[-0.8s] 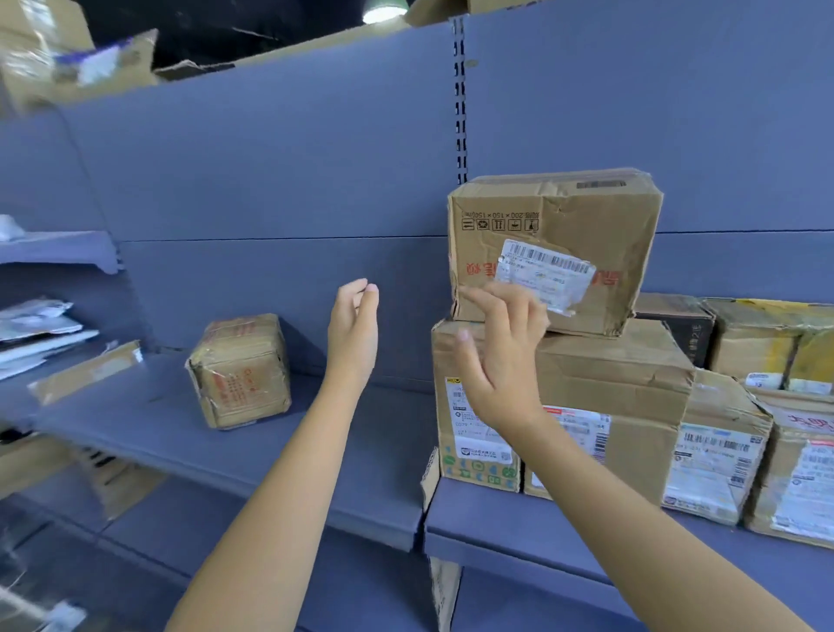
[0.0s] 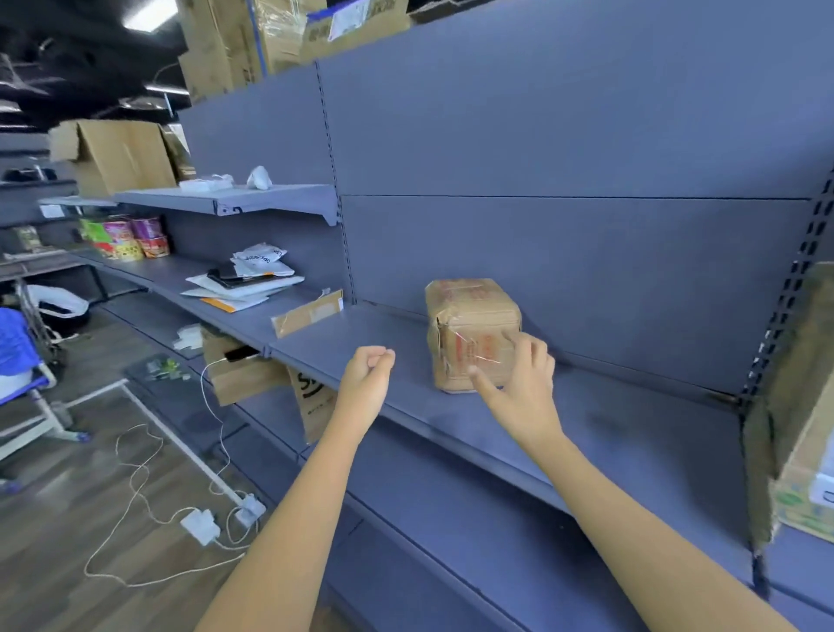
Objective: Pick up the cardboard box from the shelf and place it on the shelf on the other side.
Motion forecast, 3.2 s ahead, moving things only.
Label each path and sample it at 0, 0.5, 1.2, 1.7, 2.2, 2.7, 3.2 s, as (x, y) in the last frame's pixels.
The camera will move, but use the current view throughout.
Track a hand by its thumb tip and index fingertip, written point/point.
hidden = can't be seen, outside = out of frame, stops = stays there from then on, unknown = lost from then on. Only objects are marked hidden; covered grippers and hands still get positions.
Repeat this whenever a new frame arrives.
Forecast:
taped cardboard box with red print: (472, 334) (466, 324) (471, 333) (465, 332) (425, 368) (425, 344) (426, 351)
left hand: (389, 350)/(392, 351) (375, 337)/(380, 339) (436, 275)/(441, 280) (419, 294)/(427, 294) (387, 296)/(398, 322) (381, 291)/(384, 294) (382, 295)/(391, 292)
right hand: (470, 367)/(503, 331) (413, 358)/(480, 316) (461, 340)/(495, 294) (466, 321)/(485, 330) (451, 326)/(448, 338) (437, 317)/(441, 333) (429, 317)/(475, 316)

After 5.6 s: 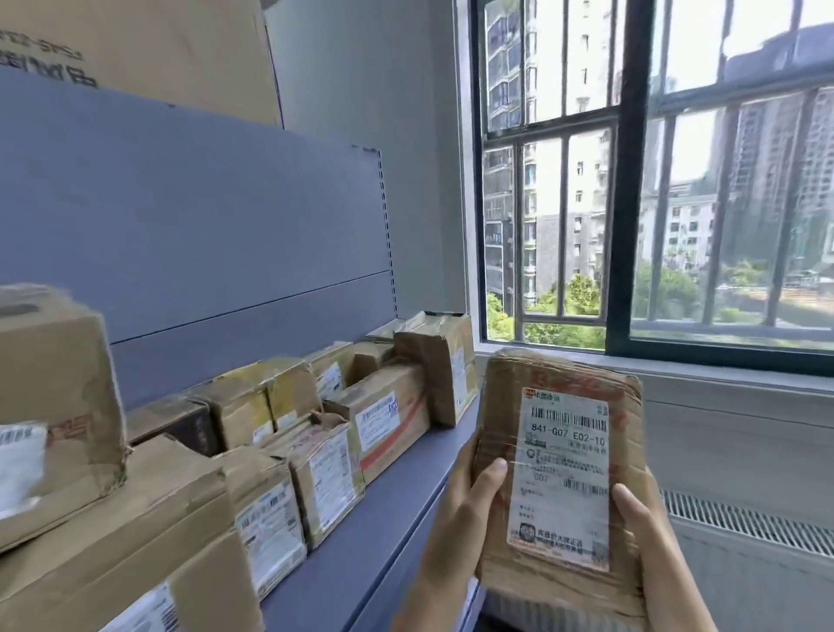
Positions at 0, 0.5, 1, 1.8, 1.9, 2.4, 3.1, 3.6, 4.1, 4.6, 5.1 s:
taped cardboard box with red print: hidden (548, 323) (444, 247) (413, 275) (414, 277) (416, 277) (418, 274) (416, 276) (417, 271) (432, 277) (437, 275)

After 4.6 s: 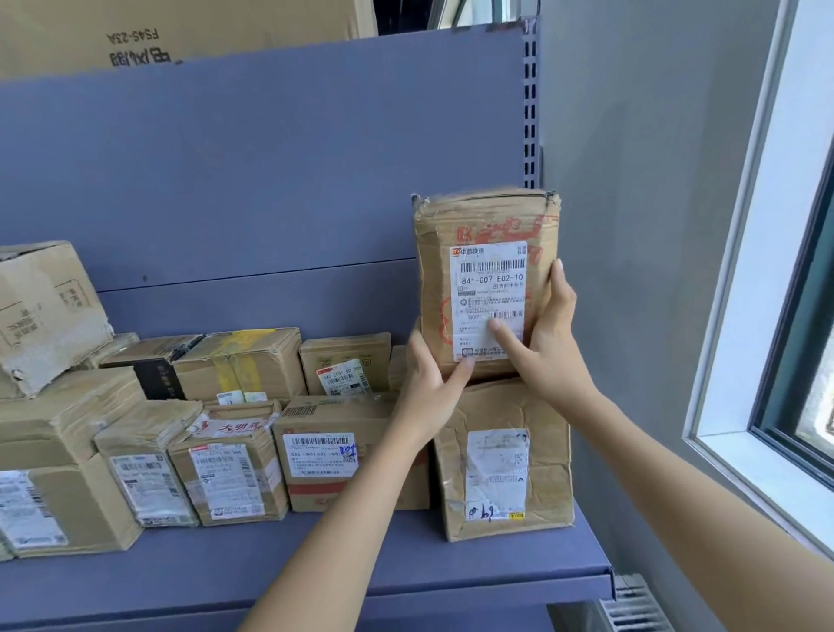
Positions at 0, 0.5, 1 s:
left hand: (471, 357)/(425, 315) (466, 354)/(423, 317) (461, 329)/(427, 299)
right hand: (489, 321)/(557, 261) (502, 310)/(562, 262) (515, 302)/(554, 268)

